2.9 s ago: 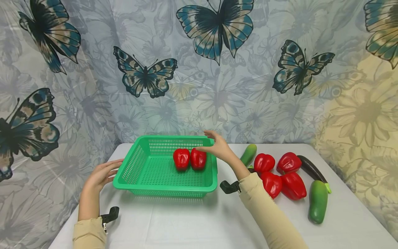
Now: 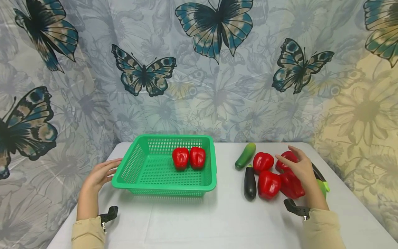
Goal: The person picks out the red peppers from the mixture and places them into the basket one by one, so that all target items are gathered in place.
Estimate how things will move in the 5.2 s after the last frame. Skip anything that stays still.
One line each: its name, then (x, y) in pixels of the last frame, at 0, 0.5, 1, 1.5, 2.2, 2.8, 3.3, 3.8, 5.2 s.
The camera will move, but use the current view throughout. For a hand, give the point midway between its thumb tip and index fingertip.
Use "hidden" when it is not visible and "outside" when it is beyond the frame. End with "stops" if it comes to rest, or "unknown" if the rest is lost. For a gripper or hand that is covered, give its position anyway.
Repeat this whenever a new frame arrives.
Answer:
red bell pepper: (292, 185) (292, 185) (292, 185) (292, 185) (292, 186) (291, 185) (290, 183) (290, 182) (277, 158)
right hand: (291, 151) (300, 158) (304, 163) (303, 162) (298, 171) (298, 174) (297, 179) (299, 178) (288, 154)

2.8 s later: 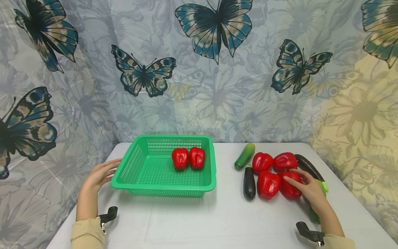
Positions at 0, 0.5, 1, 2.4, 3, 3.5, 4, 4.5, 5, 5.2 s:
red bell pepper: (290, 185) (289, 183) (289, 182) (276, 158) (259, 151) (244, 146) (232, 140) (221, 137) (209, 136) (204, 136)
right hand: (297, 174) (296, 179) (298, 178) (287, 154) (269, 148) (254, 143) (240, 138) (228, 135) (215, 134) (210, 133)

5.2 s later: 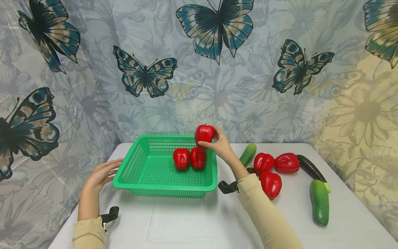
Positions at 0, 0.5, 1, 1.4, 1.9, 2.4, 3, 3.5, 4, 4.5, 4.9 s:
red bell pepper: (205, 136) (193, 135) (184, 136) (178, 138) (172, 142) (166, 147) (164, 151) stops
right hand: (211, 133) (198, 132) (188, 133) (181, 135) (176, 139) (171, 144) (168, 148) stops

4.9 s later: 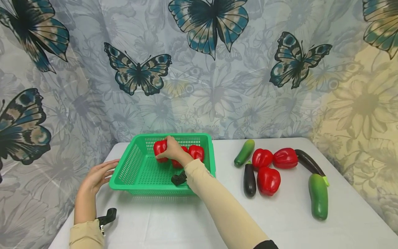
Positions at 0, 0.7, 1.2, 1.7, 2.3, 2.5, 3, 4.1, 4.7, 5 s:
right hand: (165, 149) (167, 151) (167, 155) (167, 157) (167, 150) (166, 146) (168, 142) (201, 132) (229, 132) (242, 133)

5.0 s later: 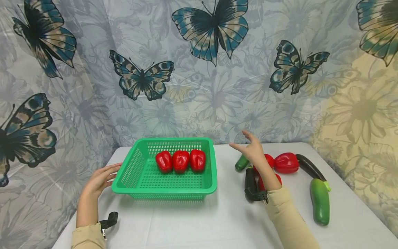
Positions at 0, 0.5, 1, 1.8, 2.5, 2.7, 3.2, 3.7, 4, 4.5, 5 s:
red bell pepper: (286, 163) (286, 163) (286, 163) (285, 162) (286, 162) (287, 162) (289, 161) (289, 156) (287, 149) (270, 139) (252, 136)
right hand: (243, 137) (264, 141) (282, 147) (294, 159) (296, 161) (297, 162) (299, 161) (301, 155) (298, 149) (280, 138) (261, 134)

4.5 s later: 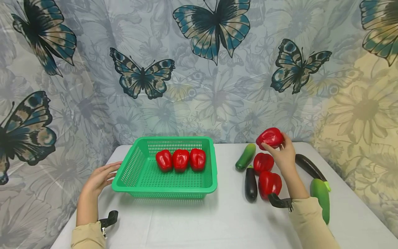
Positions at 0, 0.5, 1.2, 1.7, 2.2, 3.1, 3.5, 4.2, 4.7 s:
red bell pepper: (271, 138) (252, 136) (230, 139) (217, 143) (204, 150) (196, 158) (195, 160) (194, 167) (194, 171)
right hand: (281, 137) (262, 134) (238, 138) (224, 142) (210, 147) (200, 155) (197, 158) (197, 164) (198, 172)

